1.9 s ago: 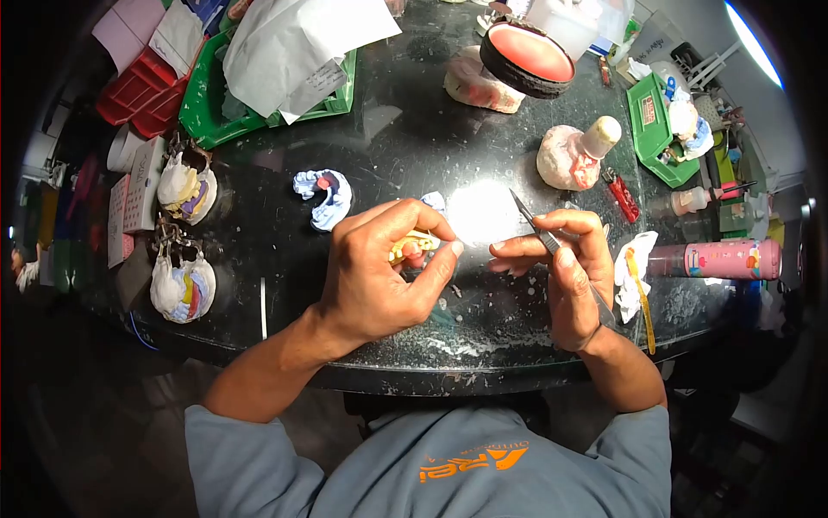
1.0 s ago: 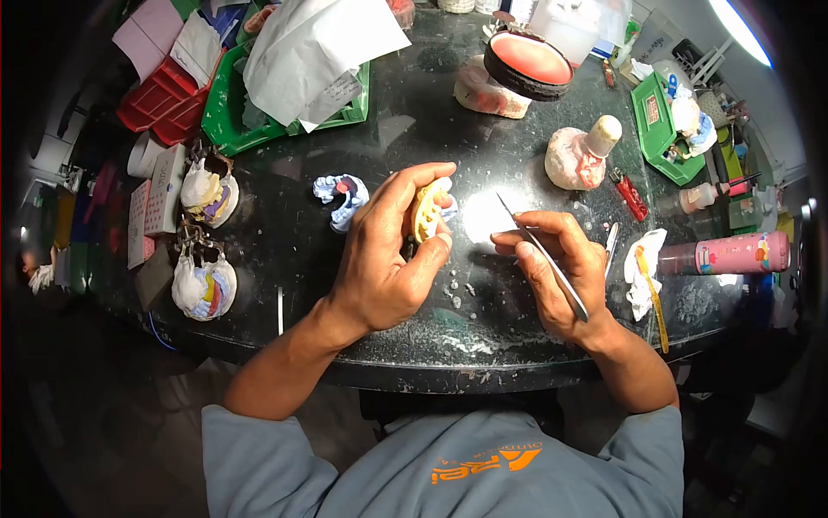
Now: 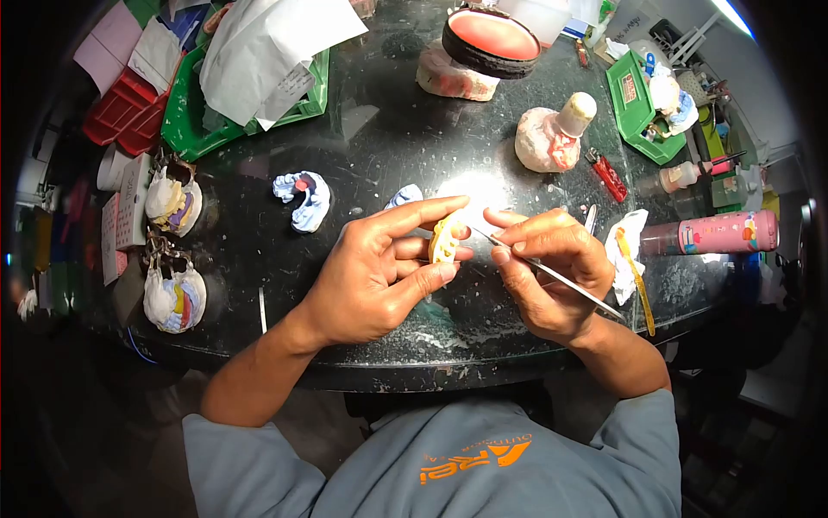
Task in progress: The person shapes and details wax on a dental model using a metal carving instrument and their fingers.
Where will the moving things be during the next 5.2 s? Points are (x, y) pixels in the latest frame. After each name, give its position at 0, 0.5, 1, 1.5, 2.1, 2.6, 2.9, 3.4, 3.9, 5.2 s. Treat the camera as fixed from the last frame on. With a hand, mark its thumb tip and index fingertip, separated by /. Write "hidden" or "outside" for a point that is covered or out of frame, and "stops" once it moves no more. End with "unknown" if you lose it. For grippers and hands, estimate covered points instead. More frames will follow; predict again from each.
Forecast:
yellow dental model: (444, 242) (454, 254) (457, 258) (456, 260) (455, 261) (454, 249) (444, 251) (452, 255) (449, 257) (446, 258)
metal carving scalpel: (545, 271) (546, 291) (556, 287) (549, 290) (552, 288) (551, 284) (548, 287) (542, 289) (539, 296) (538, 303)
left hand: (452, 271)/(462, 200) (455, 289)/(473, 218) (460, 296)/(479, 224) (464, 301)/(484, 227) (464, 300)/(485, 228) (459, 294)/(478, 223) (448, 284)/(467, 215) (456, 290)/(469, 223) (449, 288)/(466, 222) (446, 292)/(467, 228)
right hand: (494, 256)/(512, 249) (488, 265)/(515, 267) (496, 269)/(519, 262) (505, 273)/(521, 266) (501, 273)/(517, 266) (497, 264)/(515, 253) (492, 265)/(522, 266) (485, 267)/(515, 271) (481, 272)/(507, 275) (482, 279)/(502, 280)

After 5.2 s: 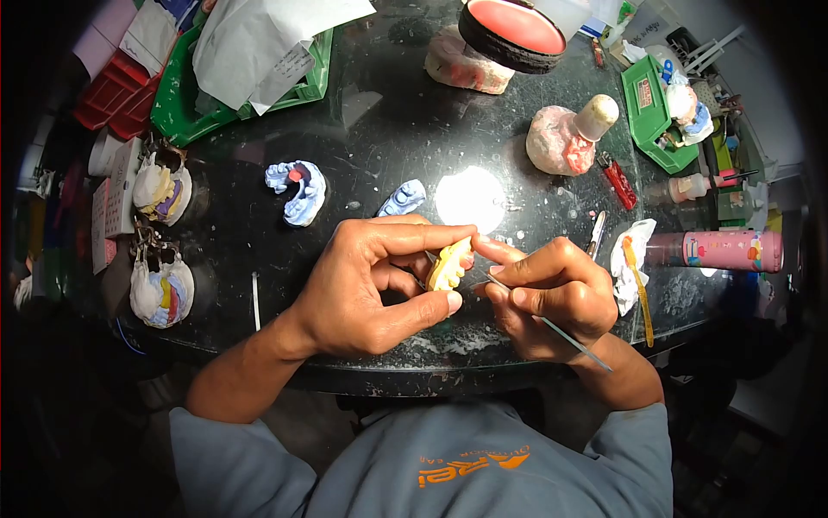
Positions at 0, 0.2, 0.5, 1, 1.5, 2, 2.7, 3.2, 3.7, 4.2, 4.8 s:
metal carving scalpel: (546, 320) (537, 325) (539, 323) (547, 320) (547, 320) (545, 320) (541, 326) (544, 323) (564, 286) (545, 306) (559, 307)
left hand: (447, 300)/(473, 232) (444, 299)/(471, 232) (443, 301)/(472, 233) (446, 302)/(474, 232) (447, 302)/(474, 231) (447, 302)/(477, 230) (444, 299)/(471, 229) (444, 297)/(471, 228) (451, 287)/(467, 211) (453, 299)/(463, 245) (450, 293)/(462, 236)
right hand: (487, 289)/(510, 294) (484, 291)/(504, 301) (485, 290)/(507, 299) (488, 293)/(511, 298) (491, 294)/(511, 298) (489, 290)/(510, 298) (486, 293)/(509, 297) (489, 291)/(515, 297) (509, 256)/(536, 261) (491, 269)/(517, 279) (513, 269)/(535, 282)

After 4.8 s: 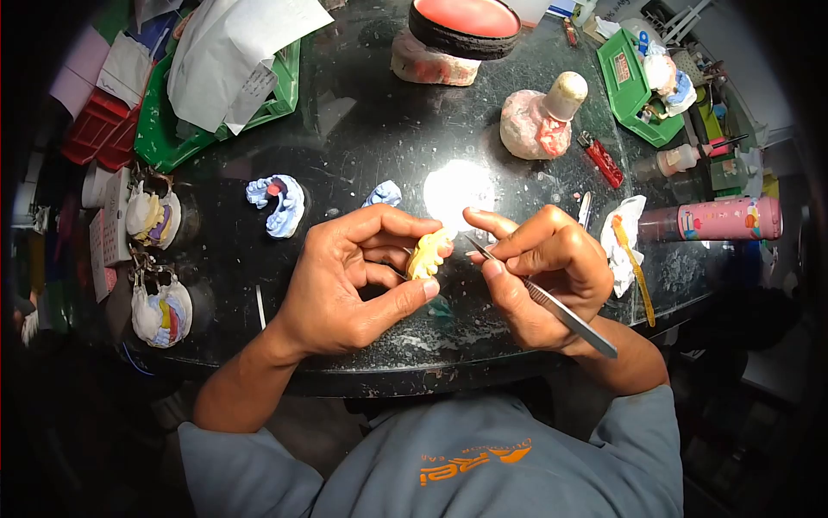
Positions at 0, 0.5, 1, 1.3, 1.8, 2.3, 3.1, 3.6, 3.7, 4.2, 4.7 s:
metal carving scalpel: (540, 295) (527, 304) (523, 306) (522, 307) (524, 303) (525, 306) (527, 302) (528, 304) (527, 305) (528, 304) (537, 295)
right hand: (489, 260)/(511, 272) (474, 278)/(505, 283) (472, 279)/(503, 285) (471, 281)/(502, 286) (472, 280)/(500, 287) (474, 280)/(503, 287) (477, 277)/(504, 282) (477, 277)/(504, 285) (476, 277)/(502, 285) (476, 277)/(503, 285) (485, 267)/(517, 276)

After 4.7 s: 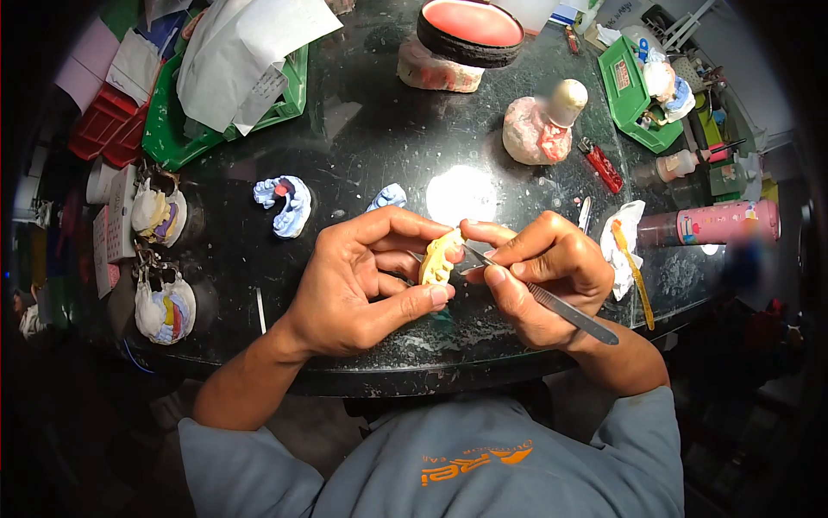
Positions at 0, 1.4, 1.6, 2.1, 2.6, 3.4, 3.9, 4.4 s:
yellow dental model: (440, 258) (435, 251) (436, 245) (434, 246) (422, 241) (440, 249) stops
metal carving scalpel: (538, 294) (554, 250) (547, 250) (530, 278) (509, 289) (540, 297) stops
left hand: (441, 297)/(447, 235) (435, 288)/(429, 233) (439, 280)/(430, 224) (430, 277)/(436, 220) (419, 267)/(427, 216) (437, 280)/(440, 225) (437, 283)/(439, 235) (438, 284)/(438, 236)
right hand: (488, 267)/(519, 276) (502, 228)/(520, 232) (496, 237)/(515, 232) (476, 258)/(490, 247) (477, 273)/(480, 260) (490, 270)/(515, 277) (488, 270)/(514, 283) (488, 276)/(510, 286)

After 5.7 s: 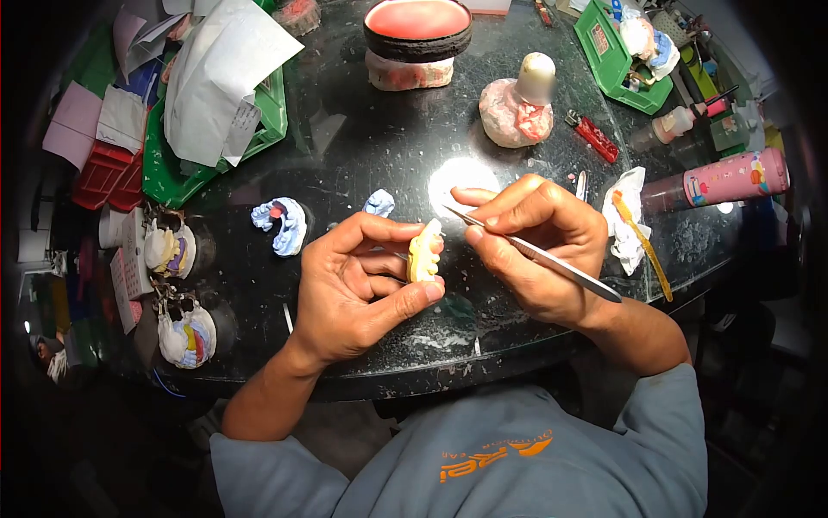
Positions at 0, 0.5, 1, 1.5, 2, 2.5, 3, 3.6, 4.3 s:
metal carving scalpel: (530, 251) (533, 266) (525, 276) (530, 264) (527, 271) (528, 276) (520, 296) (521, 280) (524, 285)
left hand: (430, 290)/(417, 233) (425, 285)/(422, 227) (423, 287)/(422, 225) (412, 265)/(424, 211) (391, 248)/(429, 220) (406, 252)/(425, 214) (419, 269)/(412, 216) (419, 269)/(415, 218) (397, 250)/(427, 226)
right hand: (473, 231)/(490, 234) (476, 247)/(496, 250) (472, 257)/(491, 261) (474, 244)/(491, 245) (473, 246)/(488, 247) (484, 251)/(495, 253) (471, 271)/(483, 271) stops

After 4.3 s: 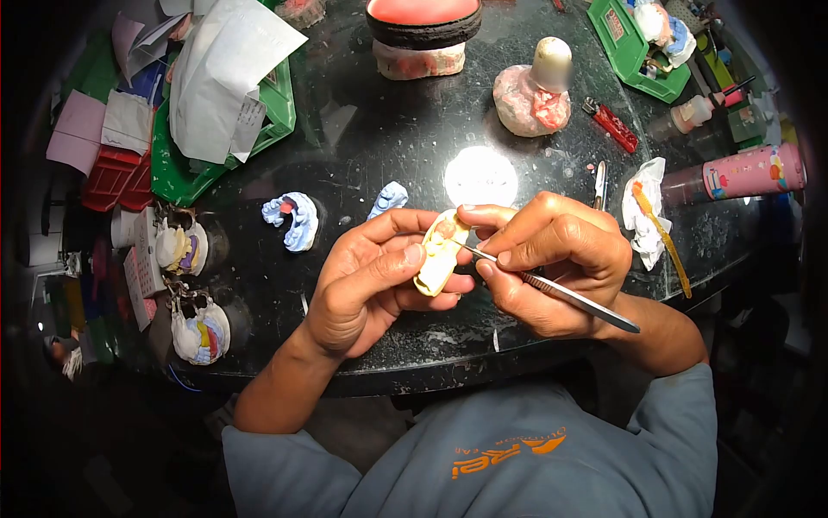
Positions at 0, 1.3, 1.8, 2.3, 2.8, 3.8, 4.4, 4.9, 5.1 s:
left hand: (410, 247)/(441, 220) (408, 246)/(442, 224) (433, 262)/(441, 201) (438, 263)/(444, 211) (433, 265)/(433, 207) (433, 260)/(434, 206) (433, 263)/(435, 212) (440, 270)/(434, 205) (439, 268)/(433, 206)

